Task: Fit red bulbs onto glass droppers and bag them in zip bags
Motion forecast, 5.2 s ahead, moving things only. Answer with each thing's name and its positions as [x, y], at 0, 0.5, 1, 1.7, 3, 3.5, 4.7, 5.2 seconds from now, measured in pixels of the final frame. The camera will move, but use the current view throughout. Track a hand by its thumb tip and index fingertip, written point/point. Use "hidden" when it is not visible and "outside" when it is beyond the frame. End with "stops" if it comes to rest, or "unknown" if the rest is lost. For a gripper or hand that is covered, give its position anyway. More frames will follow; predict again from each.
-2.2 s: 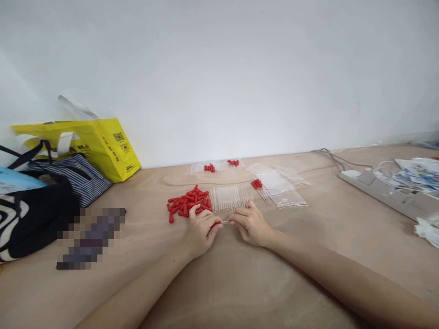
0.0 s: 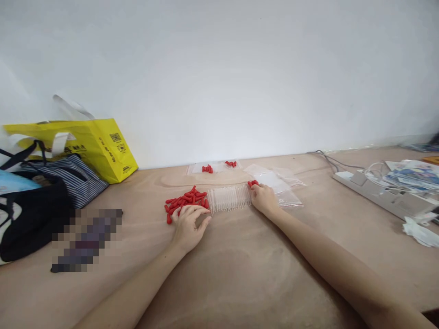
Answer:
red rubber bulb: hidden hidden hidden [203, 200] [210, 219] [214, 221] [217, 223] [214, 223]
clear glass dropper tube: hidden hidden hidden [241, 204] [224, 218] [224, 220] stops
left hand: [208, 217]/[209, 215] [207, 216]/[207, 215] [204, 210]/[203, 206] [207, 206]/[207, 207] [212, 221]/[214, 218] [216, 221]/[219, 222] [219, 225]/[222, 222] [218, 224]/[219, 223]
right hand: [254, 190]/[253, 193] [254, 189]/[255, 190] [254, 194]/[255, 196] [244, 205]/[245, 206] [234, 220]/[229, 220] [233, 221]/[229, 222] [228, 221]/[226, 226] [233, 221]/[232, 222]

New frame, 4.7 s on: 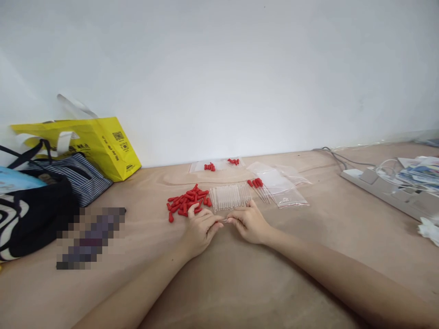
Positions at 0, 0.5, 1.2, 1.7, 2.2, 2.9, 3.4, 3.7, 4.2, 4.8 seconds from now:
red rubber bulb: [219, 222] [215, 222] [214, 226] [214, 221] [254, 183] [250, 184] stops
clear glass dropper tube: [226, 220] [229, 219] [227, 221] [228, 220] [260, 191] hidden hidden hidden [256, 194] [256, 194]
red rubber bulb: hidden hidden hidden hidden hidden [202, 196] [211, 211] [214, 225] [213, 221] [215, 219]
left hand: [221, 224]/[224, 221] [219, 223]/[221, 222] [222, 226]/[221, 229] [218, 222]/[221, 221] [210, 215]/[210, 203] [209, 205]/[208, 205] [206, 214]/[209, 211] [207, 229]/[214, 226] [216, 224]/[217, 220] [215, 219]/[218, 221]
right hand: [230, 220]/[228, 225] [235, 220]/[234, 221] [231, 222]/[231, 225] [231, 223]/[230, 222] [260, 188]/[261, 187] [253, 191]/[255, 194] [250, 191]/[254, 193] [249, 189]/[253, 194] [244, 221]/[245, 221] [236, 223]/[238, 223]

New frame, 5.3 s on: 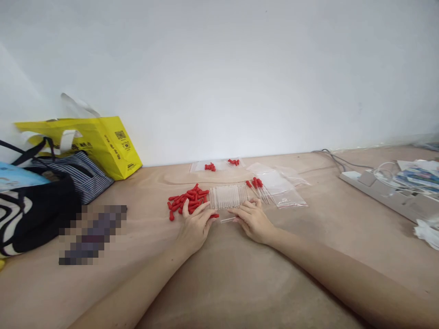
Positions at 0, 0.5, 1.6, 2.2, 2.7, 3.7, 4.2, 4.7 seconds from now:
red rubber bulb: [215, 216] [217, 217] [219, 221] [217, 219] [217, 222] [253, 182] [248, 183] [248, 183]
left hand: [214, 217]/[219, 214] [215, 218]/[221, 215] [222, 221]/[223, 225] [220, 220]/[220, 221] [222, 222]/[221, 226] [212, 216]/[212, 212] [201, 205]/[199, 203] [205, 189]/[205, 188]
right hand: [235, 218]/[230, 215] [235, 217]/[228, 215] [237, 221]/[227, 221] [233, 216]/[231, 218] [230, 219]/[229, 221] [255, 188]/[257, 192] [252, 189]/[256, 193] [249, 193]/[253, 198]

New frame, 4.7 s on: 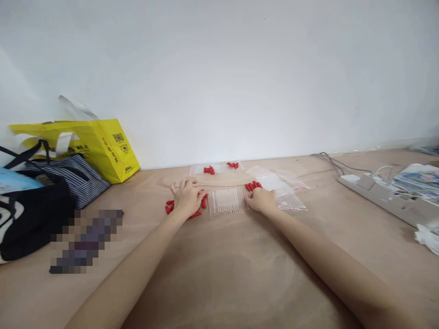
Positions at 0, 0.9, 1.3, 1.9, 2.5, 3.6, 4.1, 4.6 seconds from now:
red rubber bulb: hidden [215, 237] [215, 234] [217, 220] [217, 219] [220, 227] [218, 222] [218, 224]
clear glass dropper tube: hidden [240, 225] [240, 226] [239, 224] [232, 216] [230, 227] [228, 221] [228, 222]
left hand: [205, 192]/[205, 192] [213, 238]/[221, 242] [210, 238]/[214, 233] [217, 222]/[220, 221] [215, 222]/[220, 219] [226, 228]/[226, 231] [220, 222]/[222, 221] [222, 222]/[222, 225]
right hand: [249, 197]/[253, 202] [252, 225]/[255, 226] [250, 227]/[248, 221] [245, 221]/[249, 221] [240, 216]/[238, 218] [234, 228]/[232, 229] [238, 221]/[236, 224] [236, 224]/[233, 226]

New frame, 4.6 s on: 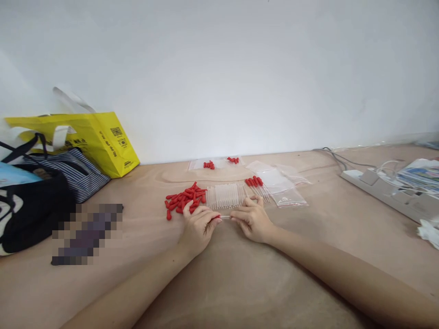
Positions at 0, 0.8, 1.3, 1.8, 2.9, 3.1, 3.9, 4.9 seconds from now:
red rubber bulb: [217, 218] [219, 221] [219, 219] [217, 224] [250, 180] stops
clear glass dropper tube: [226, 217] [227, 219] [230, 217] [228, 220] hidden hidden hidden [255, 192]
left hand: [220, 217]/[221, 219] [224, 221]/[222, 225] [223, 221]/[223, 222] [225, 223]/[220, 226] [214, 213]/[213, 209] [214, 213]/[214, 210] [197, 199]/[197, 201] [213, 209]/[213, 212]
right hand: [234, 219]/[231, 221] [233, 220]/[230, 223] [235, 217]/[232, 220] [232, 220]/[230, 223] [253, 185]/[254, 188] [254, 187]/[257, 187] [247, 191]/[248, 188] [252, 213]/[244, 212]

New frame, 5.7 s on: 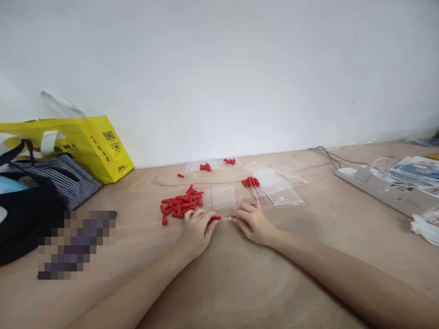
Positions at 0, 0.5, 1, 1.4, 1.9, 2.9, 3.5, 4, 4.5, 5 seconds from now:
red rubber bulb: [215, 218] [216, 219] [219, 224] [219, 226] [218, 223] [243, 183] [239, 184] stops
clear glass dropper tube: [229, 218] [229, 217] [227, 222] [228, 225] [230, 221] hidden hidden hidden hidden [245, 194]
red rubber bulb: [180, 175] [180, 175] [180, 175] [180, 175] [180, 175] [180, 175] [180, 175] [188, 170] [193, 183] [208, 220]
clear glass dropper tube: hidden hidden hidden hidden hidden hidden hidden hidden [243, 188] [237, 209]
left hand: [217, 221]/[218, 220] [217, 221]/[220, 220] [220, 223]/[222, 226] [223, 227]/[224, 230] [220, 224]/[222, 226] [216, 223]/[217, 219] [197, 198]/[196, 200] [189, 174]/[189, 170] unknown
right hand: [236, 220]/[232, 220] [236, 220]/[230, 218] [240, 222]/[231, 226] [240, 224]/[229, 228] [235, 222]/[228, 222] [247, 191]/[247, 187] [243, 194]/[244, 197] [240, 196]/[243, 196] [246, 193]/[248, 200] [246, 211]/[241, 211]

